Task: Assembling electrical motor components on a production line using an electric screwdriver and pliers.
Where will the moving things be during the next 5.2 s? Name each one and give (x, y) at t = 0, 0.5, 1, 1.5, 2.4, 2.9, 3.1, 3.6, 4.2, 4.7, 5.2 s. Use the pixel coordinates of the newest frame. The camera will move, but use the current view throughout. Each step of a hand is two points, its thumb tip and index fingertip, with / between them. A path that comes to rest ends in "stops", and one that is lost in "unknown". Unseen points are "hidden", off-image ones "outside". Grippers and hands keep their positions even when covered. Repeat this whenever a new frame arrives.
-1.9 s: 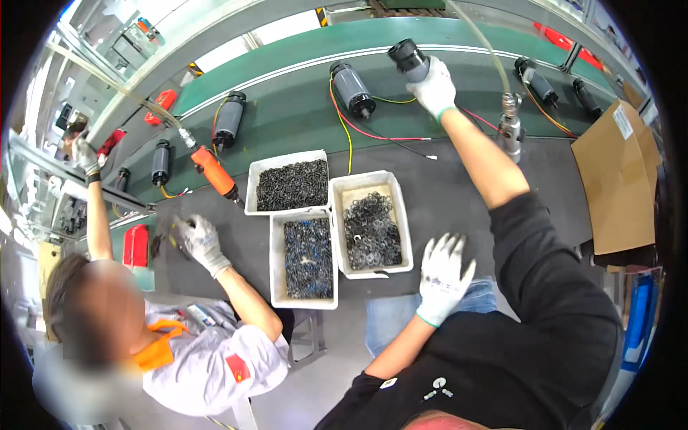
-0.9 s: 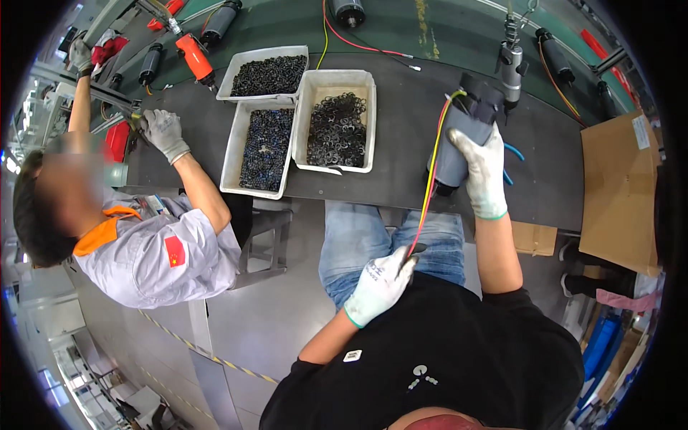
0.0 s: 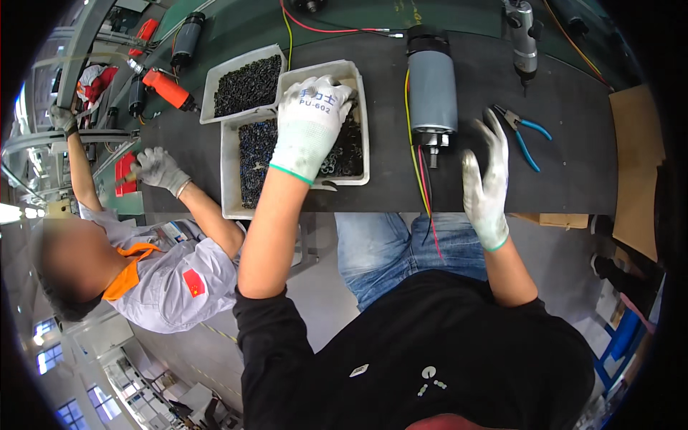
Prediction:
gray cylindrical motor with wires: (432, 91) (432, 91) (432, 91) (432, 91) (432, 91) (432, 91) (432, 91) (432, 91) (429, 106) (445, 126) (458, 146)
blue-handled pliers: (520, 130) (520, 130) (520, 130) (517, 125) (485, 175) (478, 168) (476, 166) (494, 95) (527, 72) (518, 96) (518, 105)
small black retaining ring: hidden hidden hidden (356, 112) (438, 178) (438, 175) (437, 171) hidden hidden (454, 117) (466, 143)
left hand: (344, 101)/(340, 91) (342, 98)/(336, 88) (342, 92)/(337, 85) (345, 112)/(353, 115) (430, 173)/(427, 184) (430, 169)/(430, 178) (427, 165)/(430, 174) (426, 83)/(401, 70) (471, 100)/(416, 34) (483, 159)/(437, 70) (481, 187)/(458, 85)
right hand: (467, 151)/(477, 122) (536, 162)/(543, 137) (530, 166)/(534, 145) (524, 137)/(531, 126) (483, 196)/(494, 183) (484, 186)/(492, 174) (482, 184)/(488, 172) (494, 113)/(491, 101) (539, 92)/(523, 70) (535, 128)/(540, 85) (537, 118)/(541, 70)

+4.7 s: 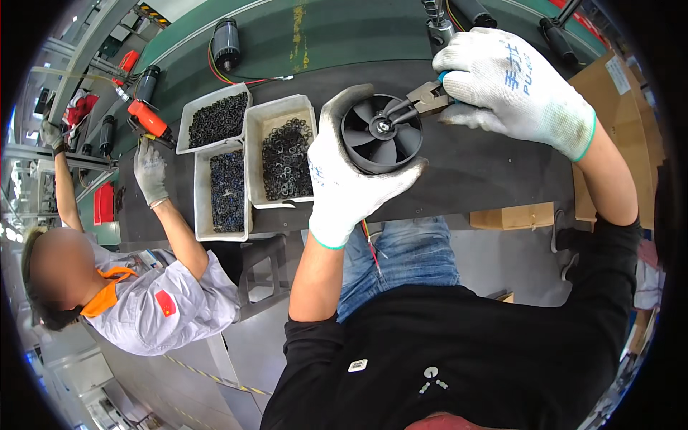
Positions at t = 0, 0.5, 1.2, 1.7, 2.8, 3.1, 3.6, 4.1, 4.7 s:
gray cylindrical motor with wires: (380, 137) (392, 151) (368, 114) stops
blue-handled pliers: (432, 97) (433, 103) (431, 106) (458, 130) hidden hidden hidden hidden hidden
silver power screwdriver: (440, 30) (440, 30) (440, 30) (440, 30) (473, 116) (487, 149) (490, 153) (491, 127) (461, 125)
small black retaining ring: (383, 126) (395, 145) hidden hidden hidden hidden hidden hidden hidden
small black screw: hidden hidden hidden hidden hidden (366, 209) (370, 213) (398, 177) hidden
left hand: (415, 159)/(365, 90) (417, 182)/(384, 99) (347, 155)/(335, 136) (234, 174)/(226, 172) (355, 195)/(333, 196) (371, 216)/(341, 218) (377, 217)/(350, 221) (396, 191)/(379, 185) (398, 182)/(381, 183)
right hand: (457, 122)/(452, 84) (456, 112)/(452, 71) (429, 121)/(429, 113) (458, 137)/(465, 128) (482, 87)/(453, 59) (533, 123)/(488, 70) (547, 131)/(499, 76) (490, 98)/(482, 68) (409, 126)/(424, 92)

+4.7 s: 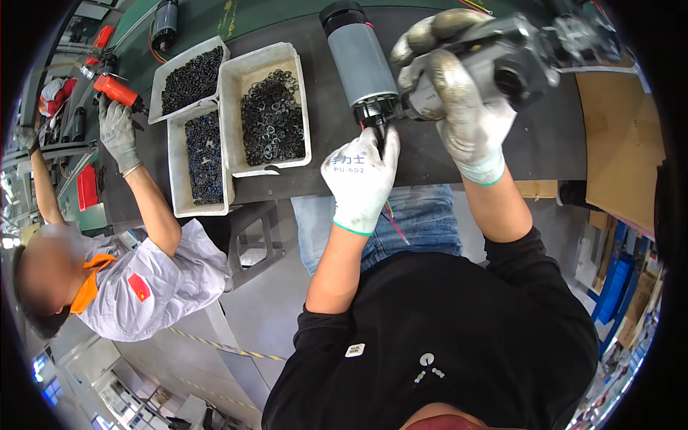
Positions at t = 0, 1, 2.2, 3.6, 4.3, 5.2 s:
silver power screwdriver: (484, 73) (466, 67) (558, 113) (532, 77) (572, 115) (562, 113)
left hand: (394, 141)/(373, 142) (393, 133)/(379, 150) (352, 139)/(332, 145) (180, 75)/(176, 66) (368, 166)/(338, 167) (365, 175)/(327, 144)
right hand: (413, 66)/(434, 26) (409, 65)/(426, 27) (544, 73)/(560, 39) (500, 49)/(506, 27) unknown

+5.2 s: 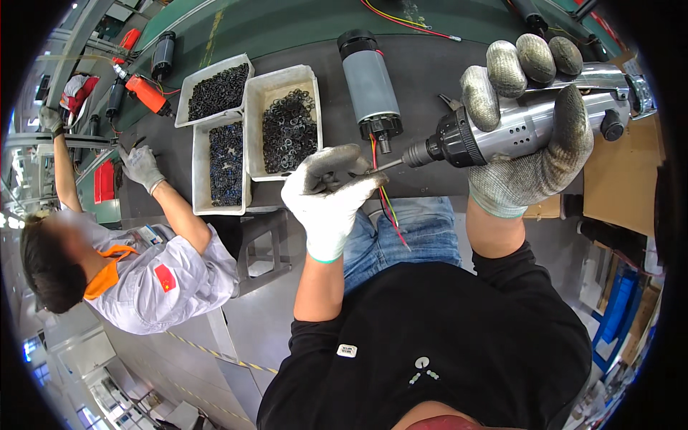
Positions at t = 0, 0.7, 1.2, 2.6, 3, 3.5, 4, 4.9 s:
gray cylindrical motor with wires: (370, 84) (370, 84) (370, 84) (359, 95) (355, 99) (360, 110) (348, 83) (323, 10)
silver power screwdriver: (527, 124) (525, 130) (513, 125) (448, 113) (437, 117) (543, 74) (460, 42) (460, 42)
left hand: (375, 181)/(345, 154) (384, 177)/(362, 171) (378, 173)/(358, 162) (382, 150)/(369, 161) (382, 157)/(369, 167) (380, 174)/(369, 180) (354, 107)/(328, 87) (405, 191)/(392, 156)
right hand: (587, 117)/(574, 56) (580, 119)/(573, 66) (566, 115)/(563, 61) (400, 113)/(410, 83) (383, 135)/(391, 107) (515, 63)/(534, 46) (360, 110)/(375, 76) (326, 35)/(326, 7)

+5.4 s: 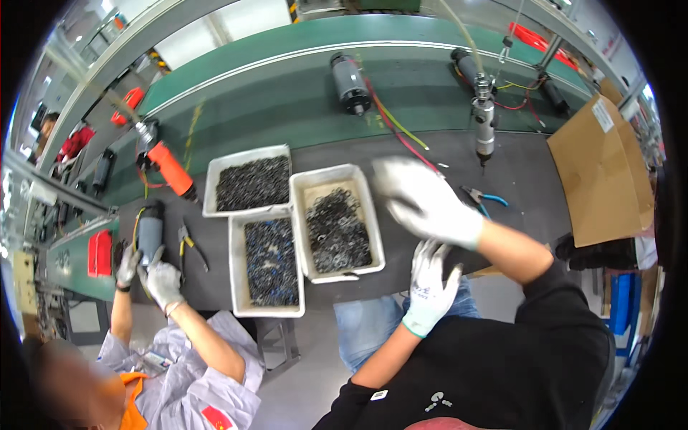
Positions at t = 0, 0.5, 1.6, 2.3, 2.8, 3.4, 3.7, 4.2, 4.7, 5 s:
gray cylindrical motor with wires: (468, 70) (468, 70) (585, 279) (445, 211) (430, 202) (447, 202) stops
blue-handled pliers: (480, 201) (480, 201) (480, 201) (480, 201) (480, 201) (480, 201) (484, 204) (491, 199) (474, 216) (469, 217)
left hand: (461, 270)/(450, 243) (462, 272)/(455, 245) (507, 314)/(520, 261) (425, 318)/(427, 314) (388, 268)/(370, 260) (352, 205)/(342, 192) (355, 205)/(343, 192) (347, 184)/(343, 186) (438, 208)/(439, 211) (436, 212)/(437, 216)
right hand: (394, 208)/(381, 186) (499, 76)/(495, 61) (587, 310)/(591, 223) (439, 226)/(453, 185) (429, 218)/(433, 186) (498, 220)/(509, 202) (486, 223)/(497, 204) (489, 220)/(496, 209) (485, 233)/(491, 227) (479, 235)/(486, 230)

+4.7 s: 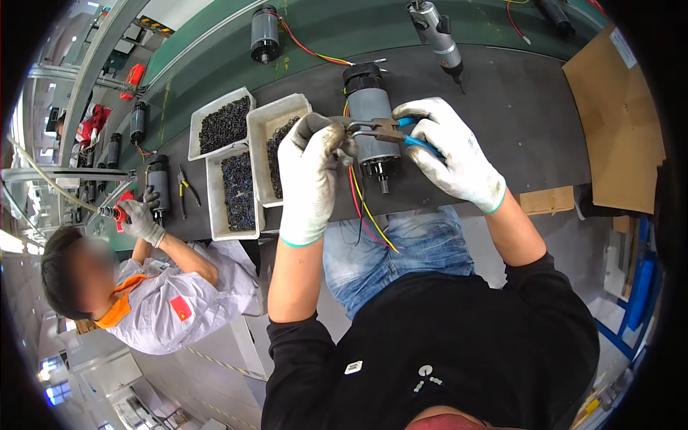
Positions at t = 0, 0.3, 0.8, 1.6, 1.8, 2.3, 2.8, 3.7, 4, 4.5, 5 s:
gray cylindrical motor with wires: (371, 116) (371, 116) (371, 116) (354, 116) (351, 118) (353, 135) (364, 143) (355, 111) stops
blue-handled pliers: (398, 131) (399, 133) (394, 132) (362, 65) (370, 49) (398, 105) (406, 110) (412, 105) (448, 128) (437, 134) (437, 134)
small black retaining ring: (350, 131) (357, 134) (357, 130) (354, 129) (353, 129) (351, 128) (362, 139) hidden hidden hidden hidden
left hand: (331, 126)/(337, 129) (340, 131)/(345, 135) (342, 127)/(349, 132) (342, 63)/(325, 63) (355, 56)/(326, 44) (392, 154)/(339, 94) (401, 167)/(349, 95) (363, 143)/(345, 122) (231, 180)/(224, 177) (226, 190)/(221, 188) (363, 185)/(351, 175)
right hand: (413, 151)/(420, 144) (415, 153)/(422, 147) (410, 150)/(412, 141) (361, 79)/(362, 86) (375, 69)/(374, 71) (432, 121)/(431, 95) (449, 117)/(443, 79) (418, 119)/(419, 105) (452, 135)/(457, 124) (455, 122)/(467, 95) (419, 43)/(406, 24)

